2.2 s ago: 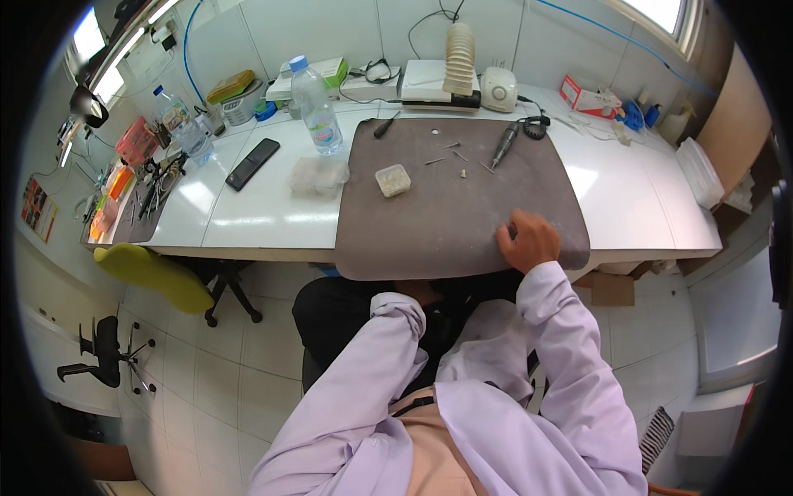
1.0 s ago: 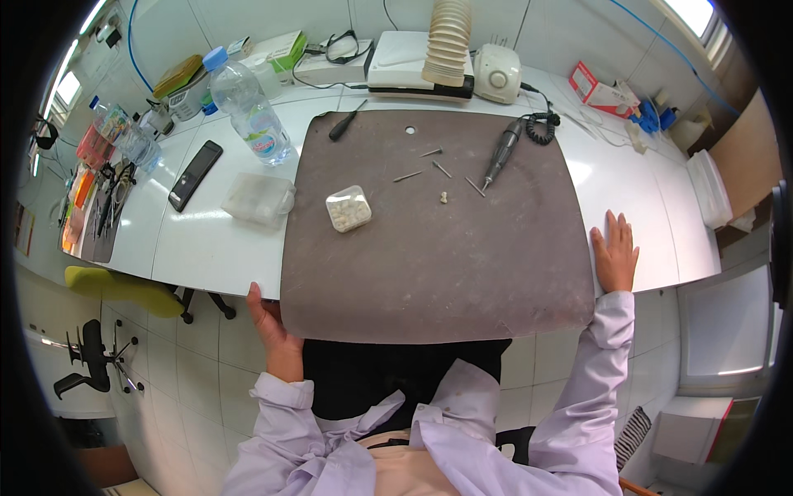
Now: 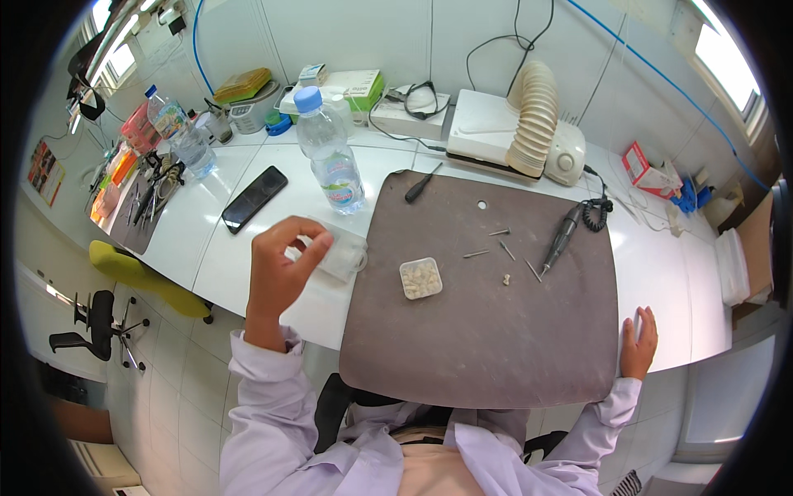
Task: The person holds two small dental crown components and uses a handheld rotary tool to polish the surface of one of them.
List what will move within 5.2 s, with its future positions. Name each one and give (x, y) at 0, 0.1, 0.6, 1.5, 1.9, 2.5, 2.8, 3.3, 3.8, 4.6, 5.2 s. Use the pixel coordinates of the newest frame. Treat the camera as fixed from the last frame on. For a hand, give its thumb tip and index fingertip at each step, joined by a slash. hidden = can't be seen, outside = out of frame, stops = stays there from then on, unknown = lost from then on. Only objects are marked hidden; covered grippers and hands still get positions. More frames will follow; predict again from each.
black smartphone: (254, 198) (254, 198) (258, 191) (263, 185) (273, 182) (268, 197) (275, 195) stops
left hand: (325, 236)/(322, 234) (280, 190)/(275, 187) (271, 203)/(246, 184) (260, 214)/(235, 174) (267, 211)/(245, 175) (255, 209)/(231, 191) (233, 220)/(223, 211) (442, 291)/(447, 269) (373, 456)/(378, 447) (321, 420)/(306, 392) (328, 413)/(310, 387)
right hand: (631, 322)/(642, 310) (630, 322)/(641, 310) (642, 317)/(649, 306) (590, 253)/(595, 238) (584, 266)/(588, 249) (584, 263)/(589, 248) (589, 259)/(595, 246) (559, 259)/(546, 243) (645, 288)/(646, 284) (533, 437)/(555, 437) (529, 438)/(545, 432)

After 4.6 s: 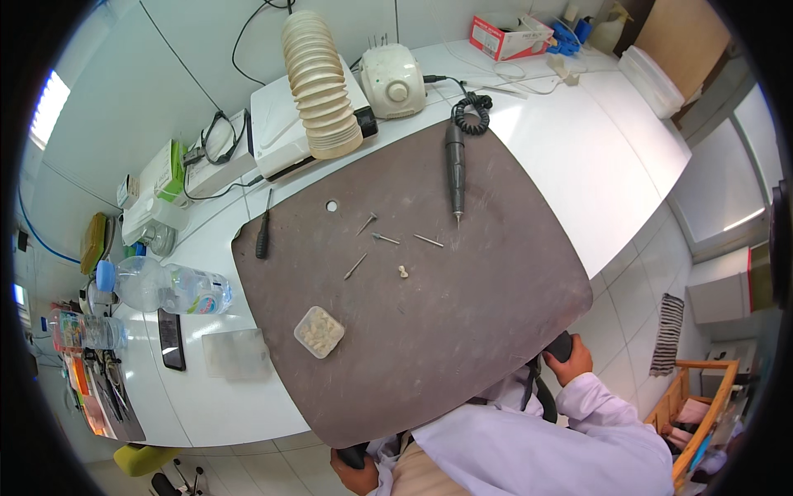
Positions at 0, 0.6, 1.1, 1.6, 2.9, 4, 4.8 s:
metal bur with disc head: (367, 224) (367, 224) (367, 224) (367, 224) hidden (361, 210) (361, 209)
left hand: (364, 457)/(334, 445) (362, 451)/(332, 441) (361, 437)/(340, 428) (354, 427)/(342, 426) unknown
right hand: (547, 357)/(569, 342) (544, 360)/(556, 343) (545, 336)/(556, 318) (555, 326)/(564, 310) (358, 248)/(357, 239) (385, 200)/(373, 190) (376, 211)/(371, 194)

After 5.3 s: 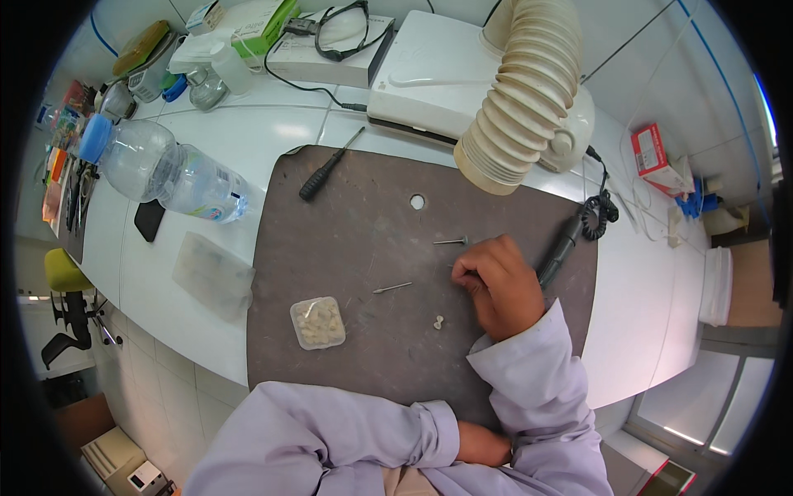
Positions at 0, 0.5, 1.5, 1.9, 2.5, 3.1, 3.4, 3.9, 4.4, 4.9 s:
ivory two-unit dental crown: (439, 322) (453, 292) (491, 315) (486, 319) (467, 316) (459, 307) (455, 318) stops
left hand: (487, 465)/(490, 461) (489, 464)/(487, 461) (495, 462)/(493, 459) (494, 463)/(492, 459) (484, 471)/(488, 462) (480, 472)/(488, 464) (477, 472)/(488, 462) (476, 469)/(489, 459) (475, 475)/(486, 463) (475, 476)/(486, 465)
right hand: (462, 285)/(462, 273) (455, 304)/(459, 286) (492, 345)/(500, 303) (478, 353)/(493, 311) (471, 331)/(456, 309) (467, 325)/(427, 298) (460, 339)/(425, 309) (464, 340)/(430, 311) (462, 343)/(428, 317) (457, 342)/(426, 318)

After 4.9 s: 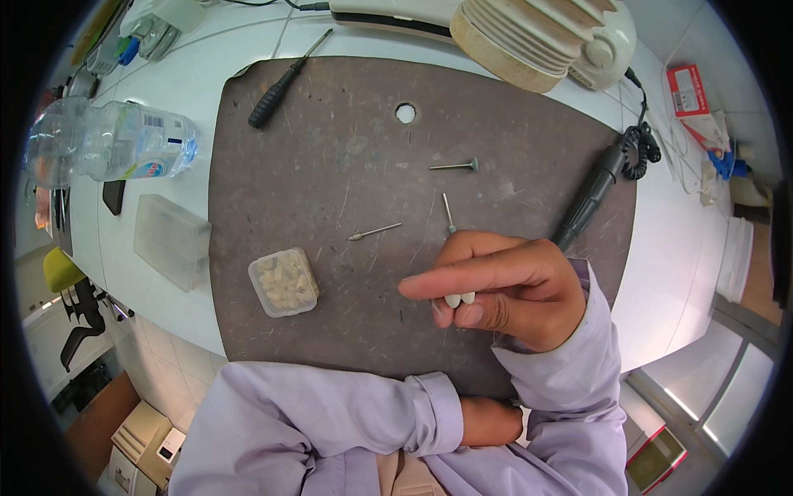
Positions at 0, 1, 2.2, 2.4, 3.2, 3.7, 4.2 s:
ivory two-unit dental crown: (460, 299) (464, 303) (478, 260) (488, 276) (485, 319) (479, 345) (477, 353)
left hand: (481, 440)/(493, 428) (484, 437)/(493, 424) (500, 423)/(503, 415) (495, 431)/(499, 422) stops
right hand: (459, 326)/(414, 284) (452, 325)/(416, 288) (479, 284)/(427, 266) (476, 310)/(445, 286) (488, 368)/(463, 333) (512, 391)/(463, 357) (508, 390)/(456, 362)

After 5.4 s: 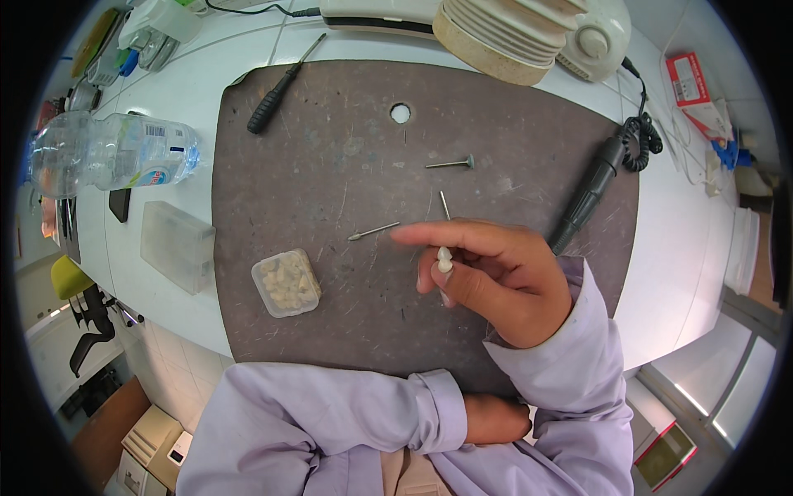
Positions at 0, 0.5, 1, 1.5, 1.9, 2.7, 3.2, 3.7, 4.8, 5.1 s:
ivory two-unit dental crown: (444, 259) (366, 199) (366, 199) (366, 199) (364, 199) (544, 234) (517, 224) (498, 216) (488, 191) (484, 198)
left hand: (500, 429)/(503, 421) (499, 431)/(502, 423) (512, 424)/(511, 418) (513, 419)/(515, 413) (510, 422)/(509, 417) (487, 235)/(483, 196) (482, 234)/(486, 205) (475, 216)/(483, 191) (468, 199)/(473, 171) (468, 203)/(472, 175)
right hand: (444, 277)/(406, 236) (459, 257)/(435, 211) (391, 268)/(373, 202) (383, 239)/(374, 189) (400, 221)/(372, 204) (542, 250)/(544, 201) (509, 234)/(514, 185) (497, 228)/(481, 198) (492, 207)/(476, 180) (486, 212)/(475, 183)

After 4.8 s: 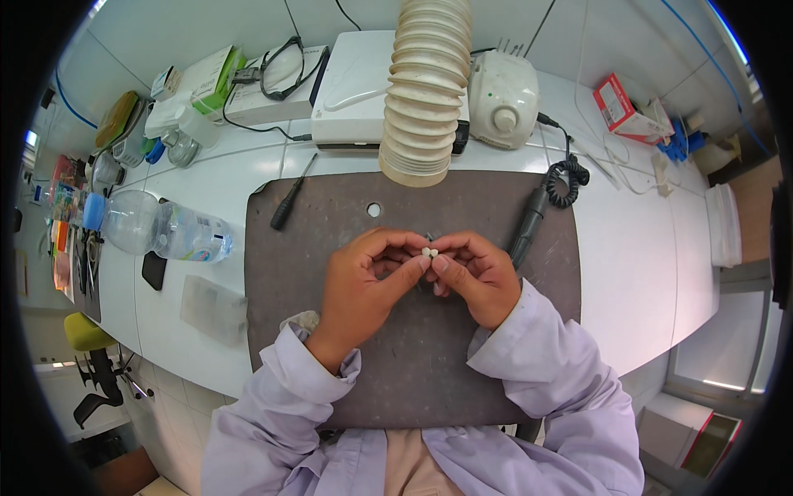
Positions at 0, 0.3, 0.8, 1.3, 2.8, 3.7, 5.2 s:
ivory two-unit dental crown: (430, 253) (429, 258) (429, 259) (426, 258) (430, 261) (432, 268) (435, 293)
left hand: (422, 262)/(423, 243) (422, 264)/(423, 245) (422, 265)/(423, 246) (421, 267)/(422, 246) (426, 270)/(418, 254) (424, 282)/(419, 258) (429, 315)/(420, 289)
right hand: (440, 264)/(429, 248) (437, 268)/(428, 250) (437, 268)/(429, 253) (435, 270)/(429, 253) (440, 270)/(429, 255) (440, 282)/(432, 265) (438, 296)/(431, 285)

